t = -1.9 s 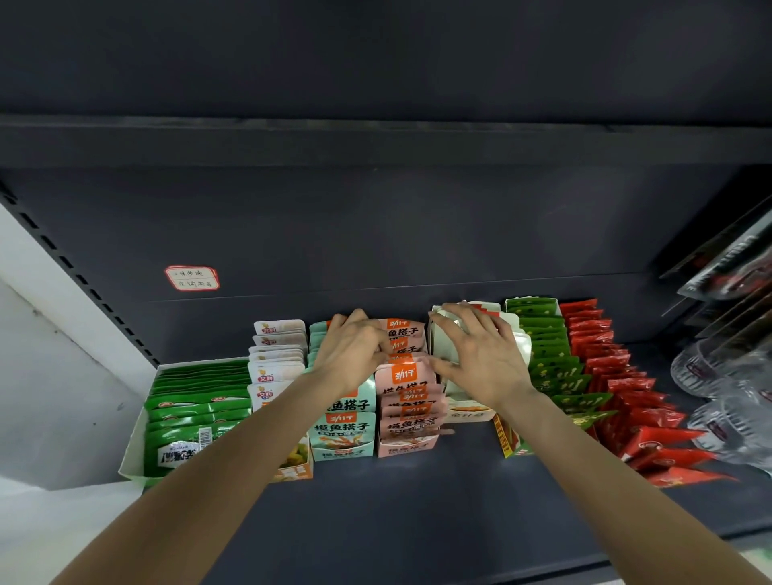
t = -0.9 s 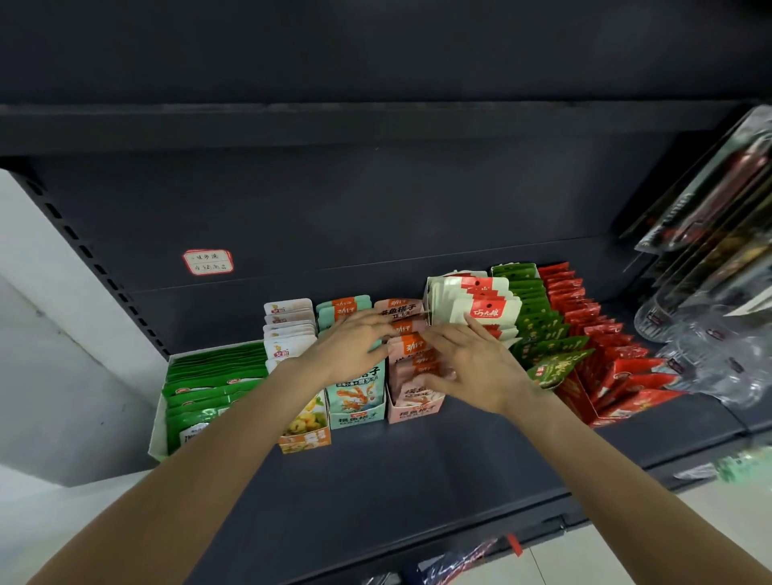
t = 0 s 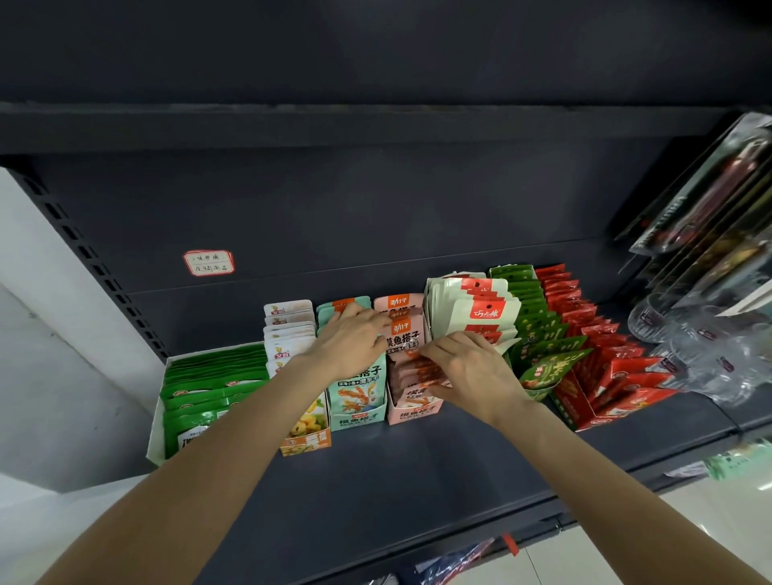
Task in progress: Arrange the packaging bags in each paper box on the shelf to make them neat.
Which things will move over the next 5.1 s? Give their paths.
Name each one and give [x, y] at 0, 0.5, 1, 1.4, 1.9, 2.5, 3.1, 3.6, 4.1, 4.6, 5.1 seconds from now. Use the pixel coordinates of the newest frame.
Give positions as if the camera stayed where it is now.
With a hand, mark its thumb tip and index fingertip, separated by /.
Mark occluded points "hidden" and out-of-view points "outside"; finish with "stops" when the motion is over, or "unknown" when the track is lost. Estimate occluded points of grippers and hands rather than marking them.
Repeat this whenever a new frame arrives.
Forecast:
left hand: [389, 330]/[392, 313] [403, 352]/[407, 332] [398, 344]/[400, 333] [404, 342]/[408, 338] [388, 320]/[395, 310] [394, 337]/[401, 331] [383, 308]/[386, 296] [386, 297]/[390, 293] [390, 310]/[398, 298] [388, 315]/[391, 310] [387, 312]/[392, 304]
right hand: [432, 397]/[427, 355] [435, 402]/[431, 367] [437, 401]/[432, 370] [426, 384]/[416, 337] [424, 377]/[414, 331] [422, 378]/[412, 323] [421, 374]/[411, 323] [424, 376]/[412, 323] [423, 372]/[409, 329] stops

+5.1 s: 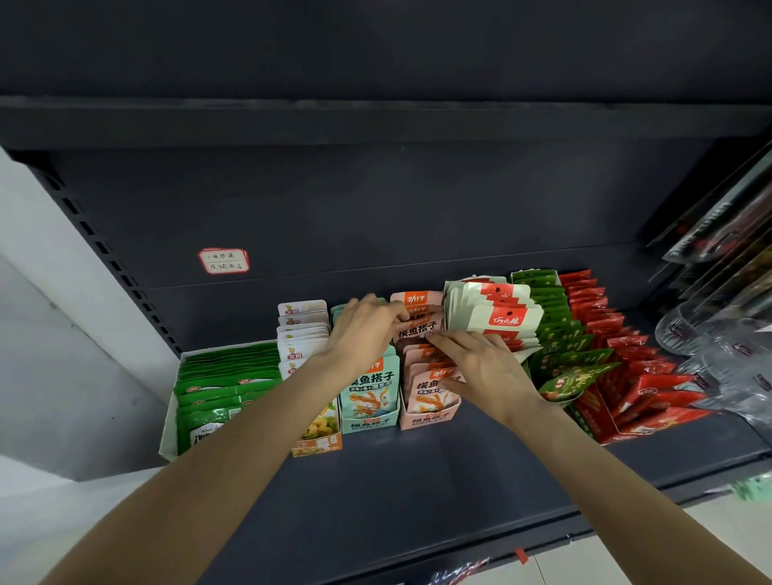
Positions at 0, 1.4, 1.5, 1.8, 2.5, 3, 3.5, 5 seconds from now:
left hand: [403, 316]/[409, 307] [405, 316]/[411, 304] [405, 312]/[414, 300] [409, 325]/[416, 325] [411, 357]/[420, 350] [398, 330]/[406, 314] [409, 333]/[400, 322] [386, 322]/[405, 309]
right hand: [437, 377]/[425, 328] [431, 392]/[422, 342] [431, 392]/[420, 341] [435, 396]/[419, 346] [438, 400]/[429, 333] [437, 394]/[428, 349] [435, 393]/[428, 348] [434, 377]/[421, 320]

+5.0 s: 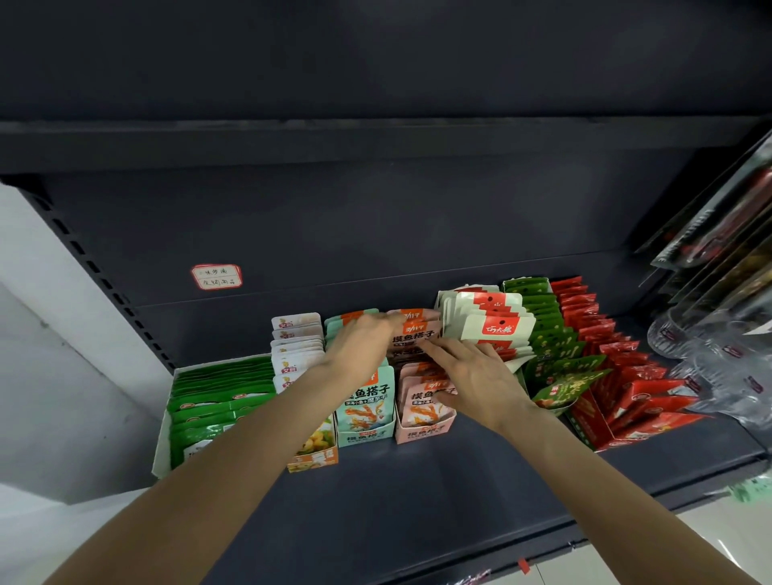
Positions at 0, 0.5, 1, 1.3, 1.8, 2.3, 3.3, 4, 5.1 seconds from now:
left hand: [379, 334]/[398, 320] [380, 337]/[420, 302] [389, 333]/[412, 297] [398, 330]/[410, 295] [416, 343]/[413, 304] [428, 380]/[415, 330] [494, 339]/[481, 284] [478, 332]/[484, 312] [481, 342]/[482, 301]
right hand: [429, 387]/[415, 330] [429, 396]/[417, 335] [428, 400]/[418, 329] [429, 401]/[422, 328] [435, 418]/[432, 340] [439, 395]/[431, 332] [509, 325]/[497, 298] [515, 314]/[498, 312] [501, 304]/[483, 298]

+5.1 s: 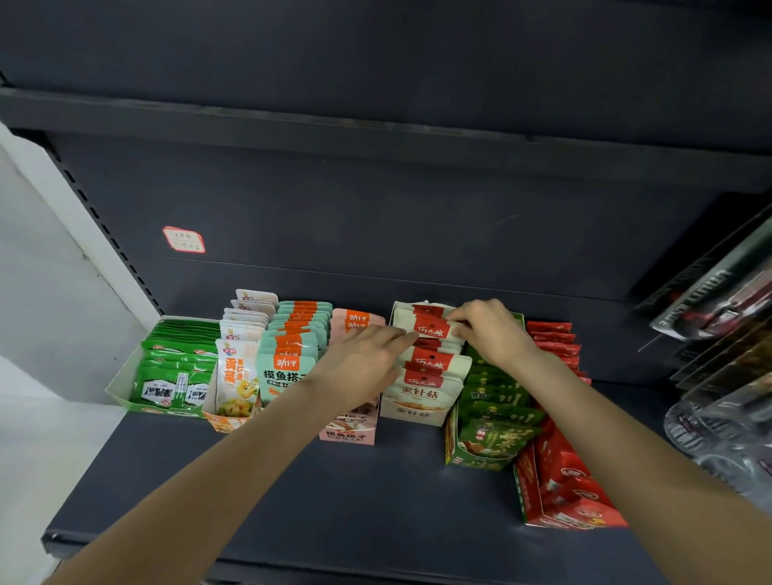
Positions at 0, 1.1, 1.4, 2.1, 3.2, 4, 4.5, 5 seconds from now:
left hand: [405, 359]/[421, 318] [410, 363]/[423, 338] [396, 366]/[417, 347] [396, 363]/[417, 347] [417, 363]/[421, 312] [406, 383]/[416, 310] [403, 372]/[402, 312] [432, 341]/[426, 304]
right hand: [452, 328]/[439, 319] [464, 329]/[438, 320] [469, 330]/[441, 295] [451, 319]/[441, 315] [463, 320]/[443, 305] [431, 375]/[447, 320] [440, 368]/[443, 317] [474, 342]/[481, 308]

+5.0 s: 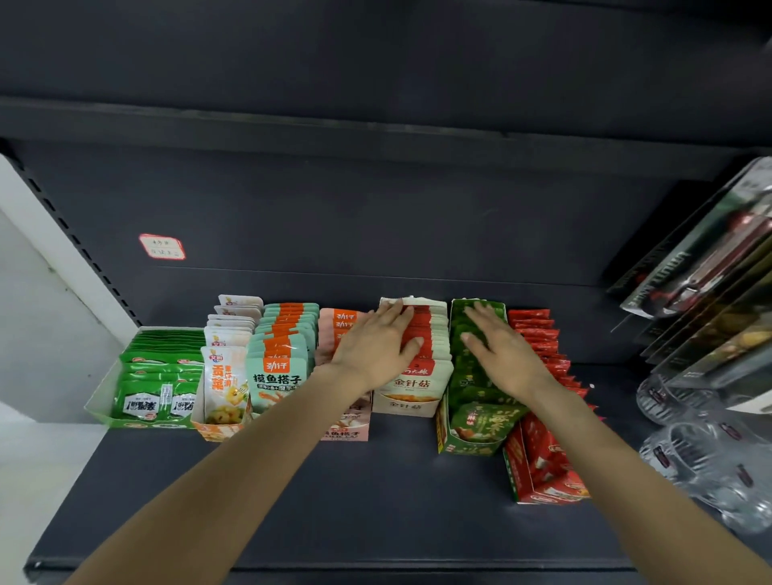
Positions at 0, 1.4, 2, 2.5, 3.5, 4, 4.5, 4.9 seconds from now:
left hand: [420, 334]/[412, 298] [451, 337]/[441, 299] [456, 340]/[453, 298] [461, 341]/[460, 306] [482, 407]/[488, 364] [486, 402]/[485, 346] [487, 403]/[492, 350] [492, 391]/[469, 319]
right hand: [460, 332]/[465, 300] [482, 341]/[479, 307] [494, 336]/[487, 311] [513, 340]/[496, 302] [513, 425]/[497, 380] [491, 338]/[490, 318] [506, 335]/[495, 323] [507, 342]/[488, 319]

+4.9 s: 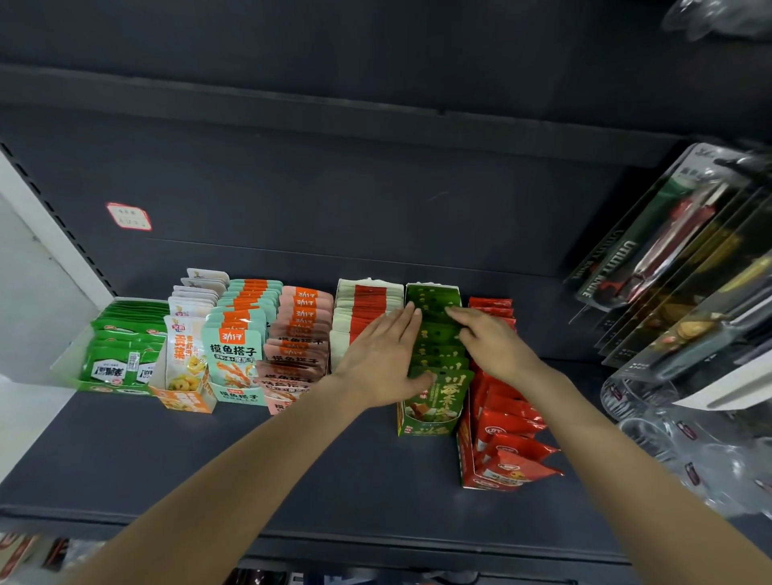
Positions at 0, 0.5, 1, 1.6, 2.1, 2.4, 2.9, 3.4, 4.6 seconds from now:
left hand: [437, 372]/[421, 300] [429, 380]/[430, 315] [425, 337]/[424, 298] [430, 334]/[427, 295] [455, 368]/[447, 309] [468, 365]/[461, 313] [469, 354]/[458, 306] [478, 364]/[468, 324] [477, 377]/[475, 324]
right hand: [459, 326]/[445, 303] [441, 345]/[449, 306] [445, 331]/[454, 294] [442, 336]/[455, 295] [485, 350]/[486, 315] [510, 365]/[519, 322] [490, 334]/[495, 320] [511, 333]/[501, 331] [517, 370]/[513, 362]

